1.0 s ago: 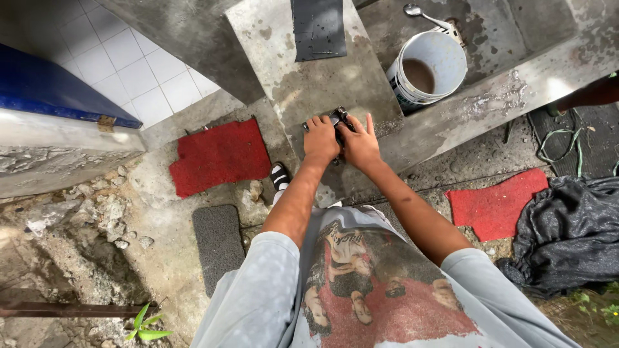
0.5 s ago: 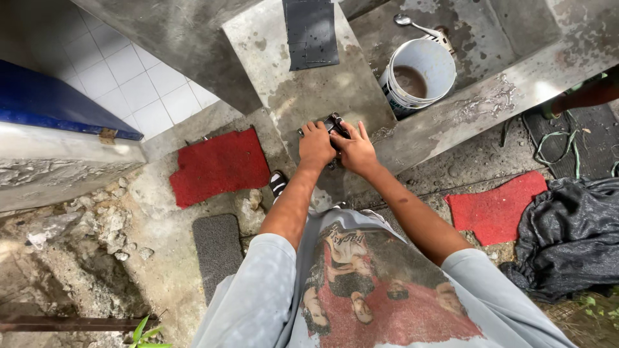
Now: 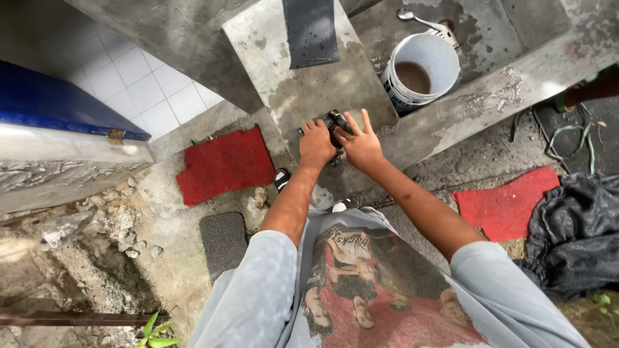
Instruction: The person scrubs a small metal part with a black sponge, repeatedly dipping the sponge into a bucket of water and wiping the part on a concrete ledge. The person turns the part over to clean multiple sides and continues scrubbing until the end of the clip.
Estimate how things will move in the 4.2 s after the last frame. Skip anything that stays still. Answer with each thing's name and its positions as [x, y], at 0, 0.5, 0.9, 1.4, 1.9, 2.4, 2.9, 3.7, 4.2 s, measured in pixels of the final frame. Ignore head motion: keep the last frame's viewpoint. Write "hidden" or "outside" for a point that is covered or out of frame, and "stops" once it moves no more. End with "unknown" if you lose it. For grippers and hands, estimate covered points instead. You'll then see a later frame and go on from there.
black sponge: [338, 135] [338, 137] [340, 139] [341, 140] [345, 137] [344, 143] [345, 143] stops

